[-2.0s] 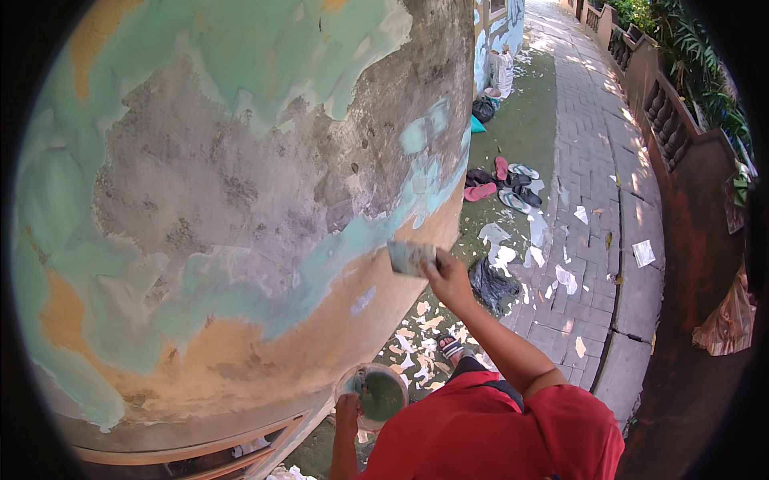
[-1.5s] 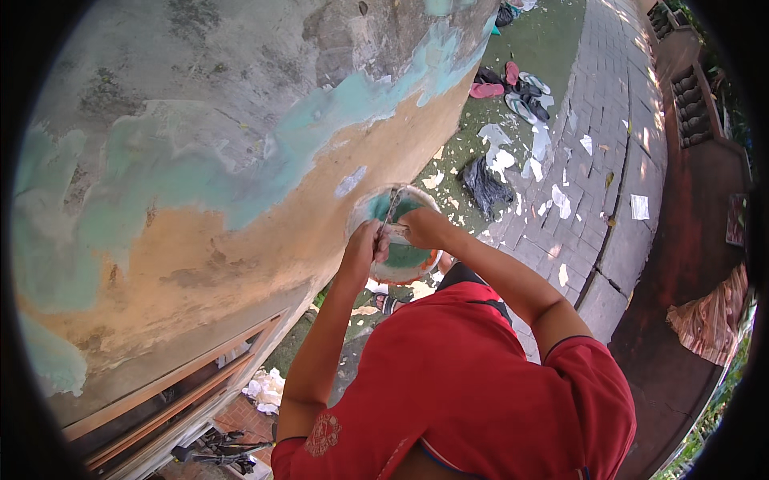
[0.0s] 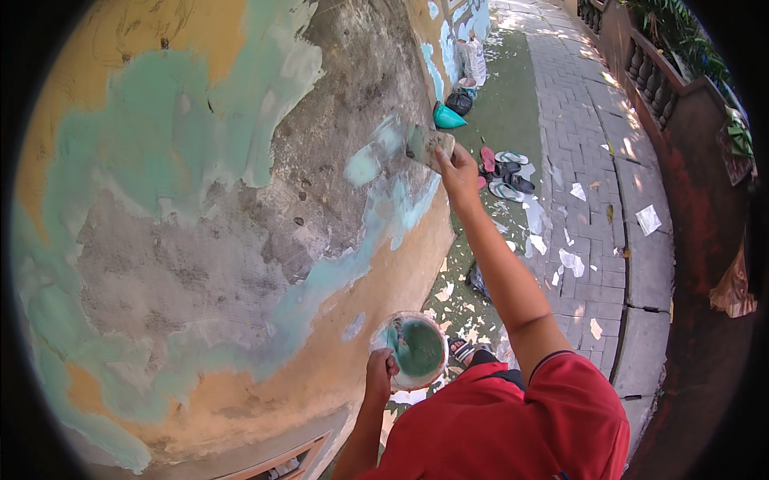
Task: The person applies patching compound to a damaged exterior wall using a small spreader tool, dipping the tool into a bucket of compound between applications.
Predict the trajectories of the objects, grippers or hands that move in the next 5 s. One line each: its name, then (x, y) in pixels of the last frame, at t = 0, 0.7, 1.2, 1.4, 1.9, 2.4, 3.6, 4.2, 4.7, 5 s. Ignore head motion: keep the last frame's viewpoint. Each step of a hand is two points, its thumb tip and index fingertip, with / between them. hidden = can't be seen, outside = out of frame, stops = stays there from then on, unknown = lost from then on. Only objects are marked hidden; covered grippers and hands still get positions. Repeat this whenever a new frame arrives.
flat putty spreader: (429, 146) (418, 144) (376, 153) (409, 128) (384, 225) (415, 355) (407, 314) (331, 216) (323, 217) (344, 234)
small bucket of green compound: (410, 349) (398, 386) (388, 398) (390, 397) (397, 390) (400, 359) (395, 362) (392, 394) (383, 413) (378, 422)
left hand: (387, 350)/(392, 352) (376, 387)/(377, 391) (369, 399)/(370, 402) (369, 399)/(370, 402) (378, 389)/(380, 394) (378, 353)/(393, 358) (365, 358)/(377, 360) (373, 390)/(375, 397) (362, 413)/(363, 419) (355, 422)/(357, 426)
right hand: (438, 151)/(436, 144) (413, 147)/(419, 130) (382, 176)/(385, 152) (405, 143)/(410, 123) (393, 243)/(390, 225) (419, 354)/(422, 351) (413, 306)/(412, 306) (335, 240)/(330, 217) (328, 241)/(323, 216) (347, 250)/(345, 224)

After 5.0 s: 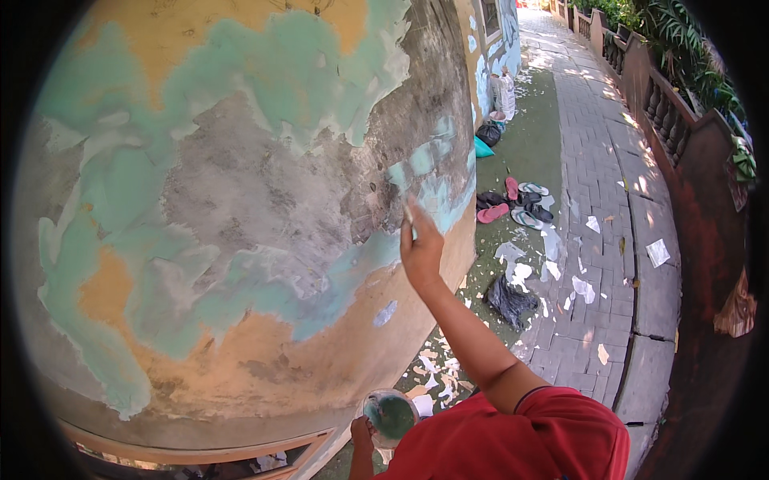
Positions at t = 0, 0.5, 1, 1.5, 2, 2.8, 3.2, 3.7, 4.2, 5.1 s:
flat putty spreader: (406, 206) (404, 216) (404, 224) (410, 218) (430, 347) hidden hidden hidden hidden (427, 338)
small bucket of green compound: (389, 418) (379, 431) (371, 440) (373, 435) (396, 398) (420, 350) (419, 355) (417, 355) (412, 354) (419, 347)
left hand: (366, 416)/(367, 420) (353, 430)/(356, 433) (348, 439)/(349, 443) (350, 436)/(352, 439) (382, 399)/(388, 405) (412, 339)/(426, 344) (411, 339)/(423, 346) (410, 340)/(421, 346) (397, 340)/(409, 344) (391, 345)/(401, 348)
right hand: (406, 222)/(409, 197) (402, 226)/(405, 204) (401, 234)/(405, 213) (415, 239)/(416, 223) (439, 341)/(443, 338) (440, 362)/(442, 362) (439, 367)/(440, 366) (421, 377)/(421, 376) (412, 381)/(412, 376) (431, 324)/(428, 325)

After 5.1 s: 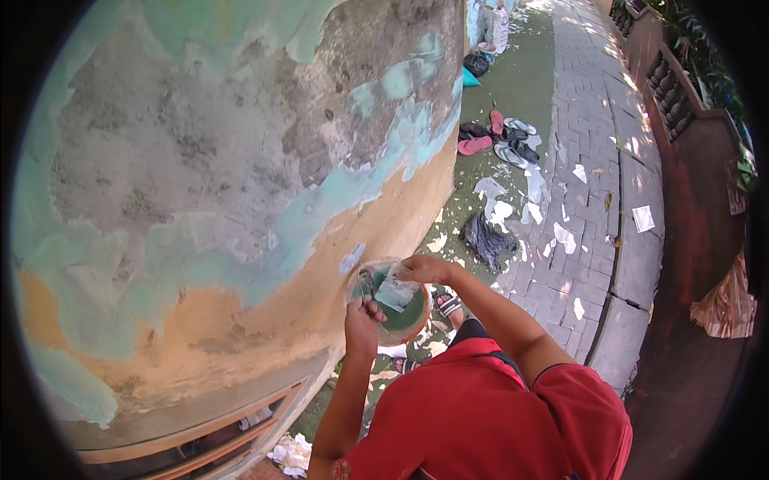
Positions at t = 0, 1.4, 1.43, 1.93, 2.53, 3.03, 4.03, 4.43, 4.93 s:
flat putty spreader: (398, 288) (403, 126) (415, 127) (400, 131) (424, 112) (395, 139) (402, 117) (334, 146) (337, 158)
small bucket of green compound: (389, 301) (370, 343) (369, 342) (372, 346) (366, 350) (364, 354) (357, 362) (357, 372) (347, 384)
left hand: (358, 298)/(369, 302) (339, 346)/(346, 351) (339, 345)/(346, 350) (342, 348)/(348, 353) (337, 352)/(343, 357) (336, 357)/(341, 362) (329, 367)/(334, 372) (330, 372)/(335, 376) (320, 391)/(326, 395)
right hand: (402, 273)/(399, 272) (399, 145)/(408, 120) (410, 140)/(420, 117) (399, 145)/(410, 120) (410, 134)/(427, 109) (397, 154)/(407, 130) (401, 140)/(410, 115) (338, 183)/(340, 146) (341, 190)/(348, 159)

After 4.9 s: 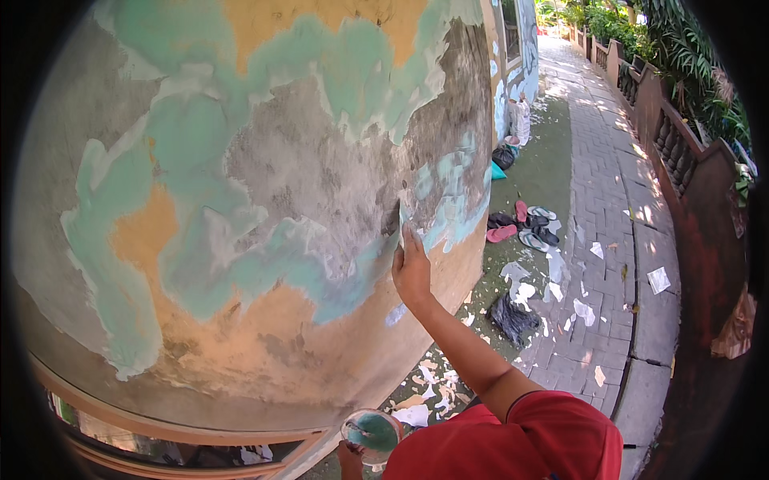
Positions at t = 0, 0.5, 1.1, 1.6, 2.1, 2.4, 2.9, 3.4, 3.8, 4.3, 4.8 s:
flat putty spreader: (404, 218) (389, 243) (495, 332) (513, 380) (492, 387) (449, 417) outside hidden hidden hidden hidden
small bucket of green compound: (370, 436) (364, 471) outside outside outside outside outside outside outside outside outside
left hand: (342, 438)/(347, 443) (342, 470)/(349, 472) outside outside outside outside outside outside outside (284, 470)/(294, 469) (279, 465)/(289, 464)
right hand: (404, 243)/(412, 220) (397, 268)/(398, 244) (493, 342)/(500, 338) (512, 375)/(517, 369) (493, 382)/(498, 378) (453, 415)/(461, 411) outside outside outside/(350, 478) (349, 469)/(353, 466) (338, 475)/(340, 468)

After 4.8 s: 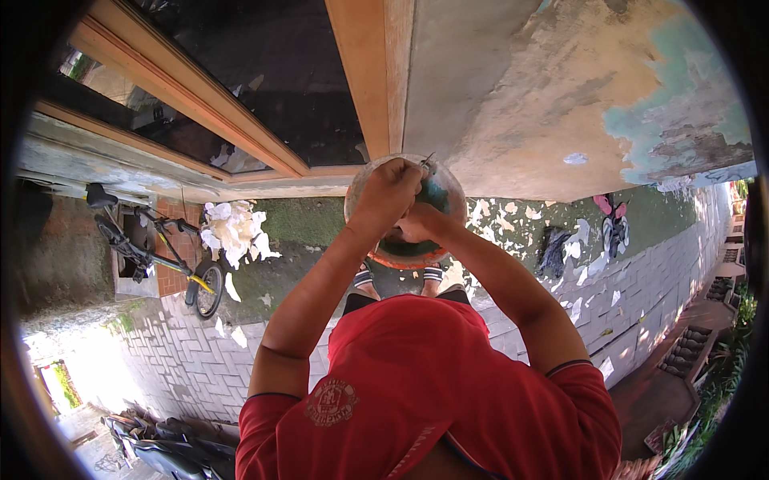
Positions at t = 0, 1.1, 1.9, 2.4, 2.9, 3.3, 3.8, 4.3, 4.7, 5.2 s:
flat putty spreader: hidden (522, 140) (614, 30) (606, 50) (606, 56) (553, 51) (561, 39) (608, 21) (594, 56) (514, 50)
small bucket of green compound: (406, 211) (344, 222) (314, 244) (316, 244) (312, 244) (315, 244) (312, 247) (316, 245) (312, 250) (309, 252)
left hand: (416, 168)/(420, 176) (310, 190)/(316, 192) (278, 219)/(286, 222) (282, 218)/(287, 221) (281, 220)/(287, 223) (281, 220)/(287, 225) (284, 222)/(288, 228) (284, 224)/(287, 228) (281, 227)/(284, 232) (279, 229)/(283, 234)
right hand: (391, 229)/(397, 223) (540, 157)/(531, 141) (597, 67)/(620, 44) (587, 74)/(608, 48) (590, 87)/(611, 57) (548, 87)/(561, 57) (542, 67)/(558, 40) (588, 56)/(609, 26) (580, 82)/(600, 54) (510, 82)/(520, 51)

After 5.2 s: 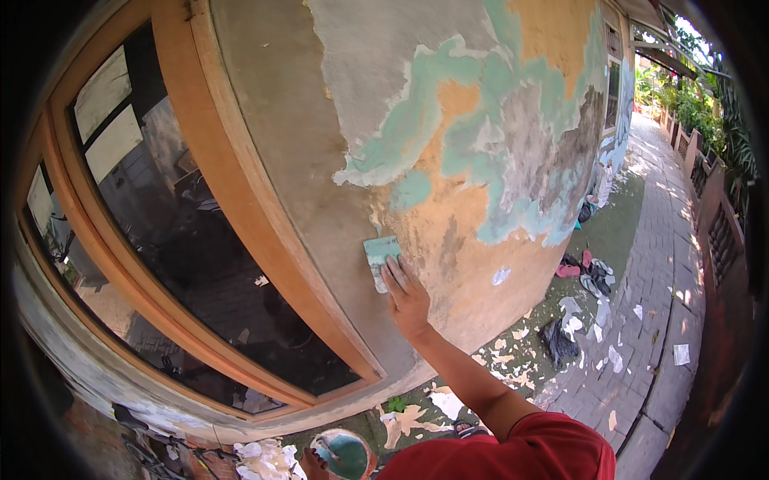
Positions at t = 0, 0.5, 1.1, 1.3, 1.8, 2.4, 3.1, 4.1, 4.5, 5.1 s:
flat putty spreader: (386, 262) (418, 230) (446, 333) (445, 350) (430, 355) (454, 340) (460, 343) (479, 280) (512, 132) (497, 82)
small bucket of green compound: (342, 455) (346, 454) (348, 442) (351, 440) (361, 423) (357, 424) hidden (376, 433) (374, 443) (390, 455)
left hand: (310, 444)/(315, 447) (312, 441)/(318, 445) (320, 434)/(326, 437) (323, 431)/(329, 434) (334, 419)/(338, 423) (330, 419)/(336, 425) (329, 420)/(335, 424) (335, 432)/(339, 437) (335, 437)/(342, 438) (353, 463)/(356, 463)
right hand: (397, 281)/(388, 261) (420, 255)/(414, 232) (451, 334)/(450, 332) (453, 351)/(453, 353) (439, 359)/(438, 362) (463, 351)/(462, 340) (467, 347)/(466, 344) (490, 282)/(486, 277) (525, 138)/(515, 133) (509, 84)/(512, 91)

